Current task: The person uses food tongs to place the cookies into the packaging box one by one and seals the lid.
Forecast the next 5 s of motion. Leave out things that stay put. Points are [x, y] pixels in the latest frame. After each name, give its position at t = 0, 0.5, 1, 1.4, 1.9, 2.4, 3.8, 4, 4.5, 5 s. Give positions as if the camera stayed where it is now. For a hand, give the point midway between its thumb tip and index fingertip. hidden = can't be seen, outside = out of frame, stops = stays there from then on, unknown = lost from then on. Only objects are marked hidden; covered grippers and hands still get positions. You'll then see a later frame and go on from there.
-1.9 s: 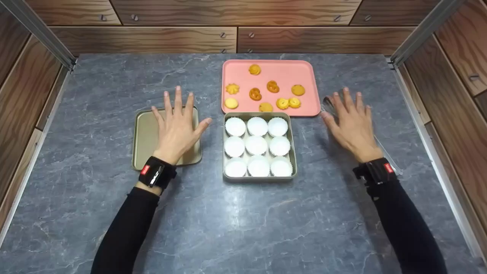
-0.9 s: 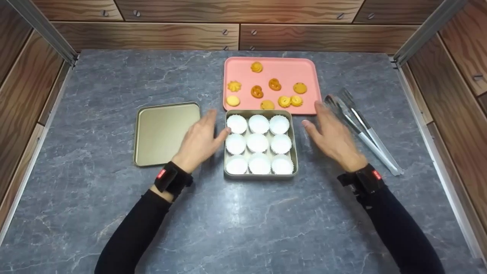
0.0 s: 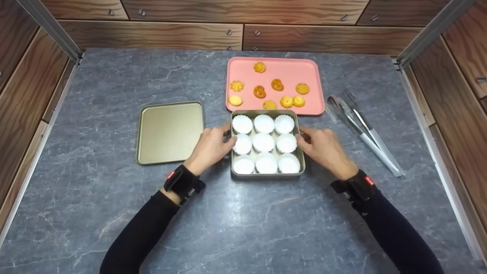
metal food tongs: [366, 133] [366, 133] [366, 133] [368, 133] [367, 133] [370, 132] [338, 122] [338, 122] [340, 120] [343, 119]
yellow swirl cookie: [299, 101] [299, 101] [299, 101] [299, 101] [299, 101] [299, 101] [299, 101] [299, 101] [306, 97] [309, 90]
right hand: [303, 140] [309, 138] [355, 123] [365, 130] [365, 140] [368, 136] [338, 127] [336, 128] [337, 126] [342, 123]

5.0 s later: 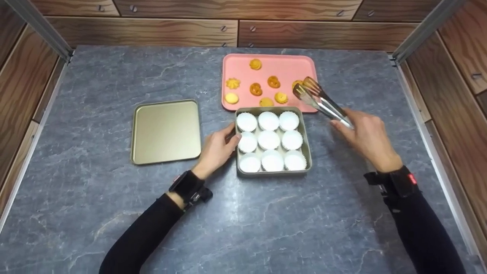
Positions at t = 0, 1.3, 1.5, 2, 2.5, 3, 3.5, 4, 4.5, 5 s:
metal food tongs: [340, 116] [293, 133] [293, 132] [292, 133] [329, 106] [321, 104] [323, 105] [323, 109] [325, 108] [335, 110]
yellow swirl cookie: [306, 88] [249, 118] [249, 119] [246, 125] stops
yellow swirl cookie: [282, 97] [282, 97] [282, 97] [282, 97] [282, 97] [282, 97] [282, 97] [285, 94] [291, 91] [299, 85]
right hand: [339, 120] [296, 139] [294, 139] [295, 138] [327, 110] [325, 113] [324, 114] [323, 115] [325, 113] [333, 114]

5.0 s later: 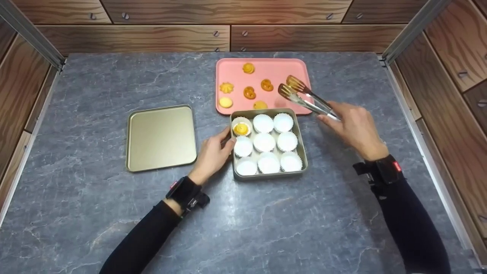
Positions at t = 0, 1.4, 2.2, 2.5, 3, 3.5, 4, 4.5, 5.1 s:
metal food tongs: [327, 111] [310, 135] [311, 134] [323, 116] [331, 112] [328, 110] [326, 108] [326, 109] [330, 113]
yellow swirl cookie: [291, 88] [264, 121] [263, 126] stops
right hand: [326, 115] [309, 139] [311, 137] [325, 122] [333, 120] [328, 117] [326, 117] [325, 115] [329, 117]

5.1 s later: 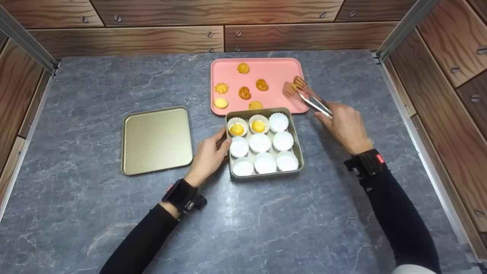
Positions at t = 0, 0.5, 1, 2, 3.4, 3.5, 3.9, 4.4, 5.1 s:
metal food tongs: [325, 111] [329, 115] [335, 125] [331, 140] [322, 131] [320, 125] [314, 107] [303, 97] [295, 99]
flat round golden cookie: [294, 87] [297, 88] [295, 94] [281, 118] [277, 124] stops
right hand: [324, 115] [328, 117] [333, 126] [328, 143] [322, 133] [322, 128] [314, 114] [304, 105] [298, 110]

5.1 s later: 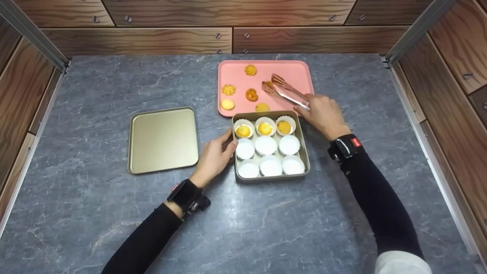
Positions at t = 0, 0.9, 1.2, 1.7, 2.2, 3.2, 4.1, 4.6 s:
metal food tongs: [302, 102] [306, 105] [312, 108] [320, 114] [320, 127] [306, 148] [297, 152] [294, 151]
brown pretzel cookie: [269, 87] [275, 86] [281, 86] [285, 90] [279, 100] [259, 130] [247, 146] [243, 152]
right hand: [306, 113] [307, 113] [312, 112] [319, 118] [319, 129] [307, 152] [295, 156] [292, 156]

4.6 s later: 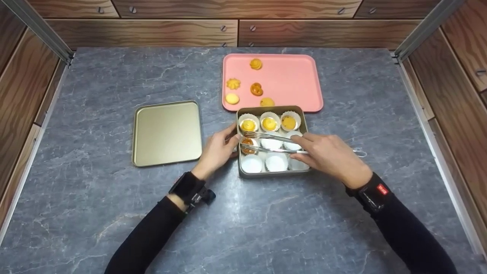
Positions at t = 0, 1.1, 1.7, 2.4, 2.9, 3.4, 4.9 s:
metal food tongs: [298, 147] [299, 101] [293, 97] [299, 98] [306, 101] [312, 111] [330, 148]
brown pretzel cookie: [256, 89] [256, 89] [256, 89] [261, 87] [265, 86] [267, 93] [273, 135]
right hand: [297, 152] [303, 107] [297, 106] [302, 106] [306, 109] [312, 117] [327, 152]

